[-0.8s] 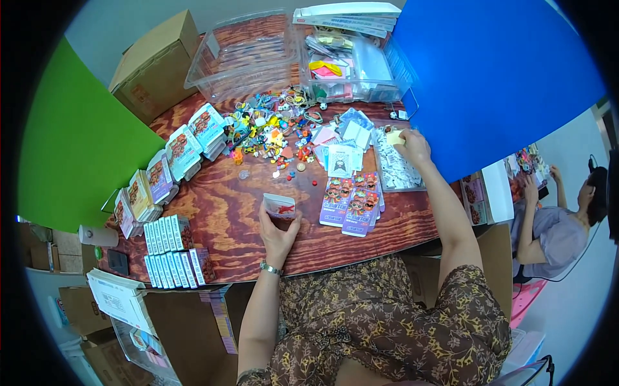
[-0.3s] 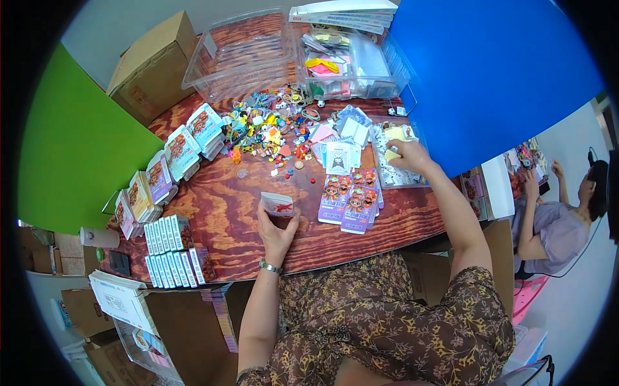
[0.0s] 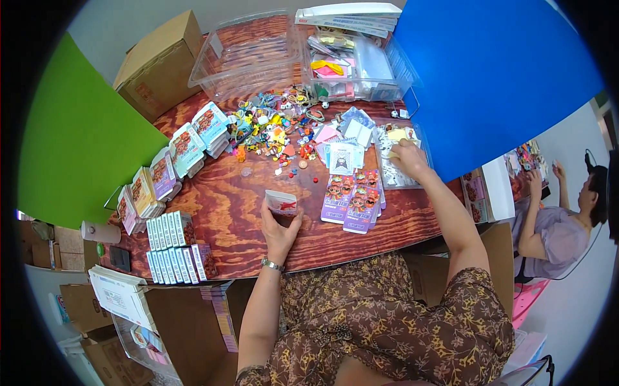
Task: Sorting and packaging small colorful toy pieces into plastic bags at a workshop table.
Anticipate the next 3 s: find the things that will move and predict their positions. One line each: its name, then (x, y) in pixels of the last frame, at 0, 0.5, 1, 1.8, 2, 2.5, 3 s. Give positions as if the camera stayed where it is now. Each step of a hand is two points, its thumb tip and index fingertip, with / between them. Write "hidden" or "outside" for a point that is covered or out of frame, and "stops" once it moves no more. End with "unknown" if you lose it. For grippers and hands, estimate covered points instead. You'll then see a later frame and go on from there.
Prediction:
small purple carton: (281, 204) (282, 204) (300, 196) (290, 200) stops
small pale yellow packet: (395, 153) (392, 153) (340, 165) hidden hidden hidden hidden
left hand: (301, 213)/(269, 195) (300, 213)/(270, 195) (307, 211)/(280, 188) (306, 211)/(271, 190) (308, 211)/(273, 191) (308, 211)/(271, 192) (305, 213)/(274, 198)
right hand: (394, 159)/(394, 151) (392, 159)/(393, 152) (335, 173)/(337, 168) (300, 199)/(292, 190) (297, 203)/(286, 193) (296, 204)/(281, 195) (304, 206)/(297, 197)

